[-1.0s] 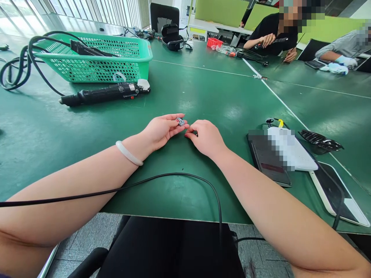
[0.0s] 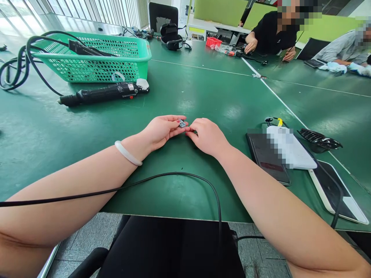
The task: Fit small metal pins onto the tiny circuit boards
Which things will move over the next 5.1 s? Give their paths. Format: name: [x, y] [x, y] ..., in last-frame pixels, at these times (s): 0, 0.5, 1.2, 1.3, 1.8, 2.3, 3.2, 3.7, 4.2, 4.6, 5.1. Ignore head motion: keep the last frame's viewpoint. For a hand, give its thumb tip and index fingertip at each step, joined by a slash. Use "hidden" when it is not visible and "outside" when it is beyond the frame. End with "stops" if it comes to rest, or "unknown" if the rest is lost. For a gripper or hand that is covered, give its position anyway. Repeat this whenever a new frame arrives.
left hand: [181, 123]/[186, 119] [184, 126]/[187, 118] [184, 128]/[189, 120] [185, 128]/[190, 120] [182, 126]/[191, 121] [182, 123]/[187, 119] [188, 127]/[187, 121] [190, 130]/[188, 123] [191, 134]/[189, 125] [182, 120]/[180, 117] [188, 127]/[188, 124]
right hand: [187, 132]/[188, 135] [190, 130]/[189, 135] [197, 127]/[189, 127] [195, 128]/[188, 128] [193, 132]/[187, 130] [189, 132]/[186, 136] [195, 125]/[185, 122] [192, 127]/[187, 127] [193, 127]/[194, 132] [190, 133]/[190, 134] [197, 124]/[193, 128]

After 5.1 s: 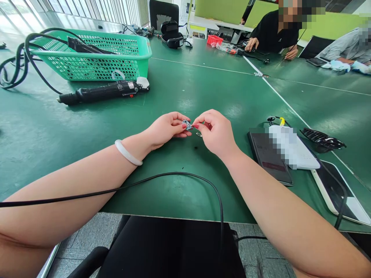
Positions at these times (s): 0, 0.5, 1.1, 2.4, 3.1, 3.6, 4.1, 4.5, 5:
small metal pin: [198, 134] [198, 134] [198, 134] [198, 134] [198, 134] [198, 134] [198, 134] [198, 134] [205, 127]
left hand: [189, 126]/[189, 122] [191, 132]/[193, 131] [183, 125]/[186, 120] [190, 132]/[188, 123] [191, 133]/[190, 124] [191, 132]/[190, 124] [197, 128]/[195, 124] [192, 125]/[192, 122] [184, 126]/[186, 121]
right hand: [198, 123]/[194, 127] [197, 124]/[190, 132] [199, 134]/[199, 133] [197, 128]/[196, 131] [197, 129]/[197, 135] [198, 128]/[198, 134] [192, 126]/[197, 131] [201, 134]/[199, 132] [211, 126]/[205, 129]

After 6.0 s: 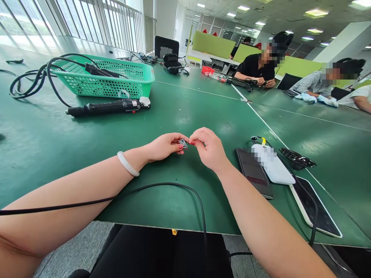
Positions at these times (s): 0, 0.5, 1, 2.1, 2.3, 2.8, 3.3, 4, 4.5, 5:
small metal pin: hidden hidden [199, 147] [188, 149] [189, 149] [193, 142] [186, 143] hidden hidden hidden
left hand: [184, 147]/[189, 144] [189, 152]/[189, 151] [183, 145]/[185, 142] [181, 142]/[182, 138] [181, 142]/[181, 137] [184, 147]/[185, 141] [186, 147]/[188, 141] stops
right hand: [194, 139]/[190, 145] [192, 143]/[185, 151] [203, 148]/[201, 146] [194, 147]/[193, 151] [194, 149]/[193, 152] [198, 143]/[195, 147] [190, 142]/[188, 145] stops

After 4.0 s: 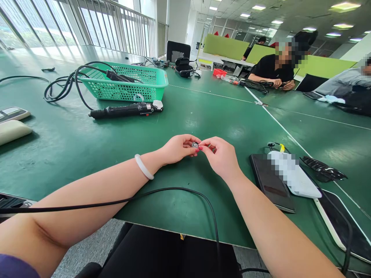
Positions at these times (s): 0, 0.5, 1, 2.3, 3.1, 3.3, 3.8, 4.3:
tiny circuit board: [195, 145] [196, 145] [196, 145] [203, 136] hidden hidden hidden [133, 133]
left hand: [200, 150]/[202, 144] [200, 150]/[201, 144] [200, 151]/[201, 144] [200, 155]/[195, 125] [180, 137]/[184, 134] [167, 132]/[171, 130] [136, 138]/[138, 138] [137, 134]/[138, 128]
right hand: [202, 145]/[200, 148] [202, 146]/[200, 148] [202, 146]/[202, 149] [205, 140]/[204, 136] [192, 147]/[193, 142] [203, 143]/[203, 141] [209, 141]/[205, 139] [211, 141]/[207, 140]

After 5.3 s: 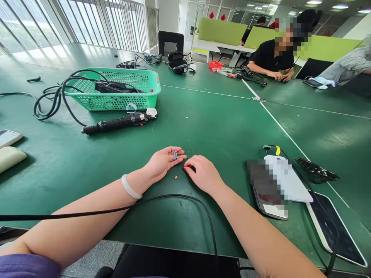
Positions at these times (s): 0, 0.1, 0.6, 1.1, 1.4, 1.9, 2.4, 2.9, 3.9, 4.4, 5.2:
tiny circuit board: [174, 154] [176, 156] [186, 162] [188, 164] [190, 164] [190, 163] [183, 159] [186, 162] [180, 155] [185, 162] [184, 163]
left hand: [177, 155]/[182, 151] [179, 157]/[183, 152] [188, 162]/[189, 158] [192, 163]/[192, 160] [193, 168]/[194, 159] [194, 167]/[194, 161] [184, 155]/[184, 153] [188, 165]/[191, 154] [183, 156]/[185, 150] [189, 168]/[185, 160] [188, 169]/[188, 162]
right hand: [186, 167]/[184, 170] [186, 166]/[185, 171] [196, 157]/[194, 156] [189, 162]/[194, 164] [190, 159]/[194, 163] [193, 159]/[194, 159] [201, 175]/[200, 170] [190, 160]/[186, 164] [198, 171]/[195, 177] [190, 160]/[186, 163] [188, 161]/[184, 164]

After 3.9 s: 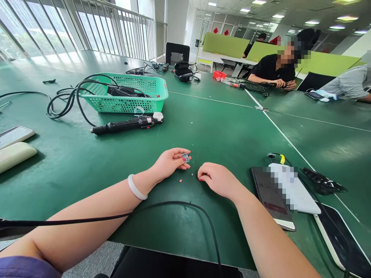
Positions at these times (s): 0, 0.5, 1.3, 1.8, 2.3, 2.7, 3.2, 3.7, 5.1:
tiny circuit board: [186, 158] [191, 164] [190, 165] [183, 153] [189, 161] [190, 162] [190, 163] [190, 163] [186, 161]
left hand: [189, 158]/[190, 153] [195, 171]/[190, 163] [194, 172]/[194, 165] [184, 154]/[186, 150] [191, 166]/[189, 158] [193, 169]/[188, 160] [193, 170]/[188, 161] [193, 171]/[189, 162] [188, 165]/[189, 159]
right hand: [203, 175]/[200, 181] [197, 162]/[192, 165] [194, 164]/[190, 166] [195, 173]/[191, 171] [199, 162]/[196, 164] [196, 163]/[193, 164] [196, 162]/[193, 162] [196, 164]/[193, 163] [210, 171]/[208, 177]

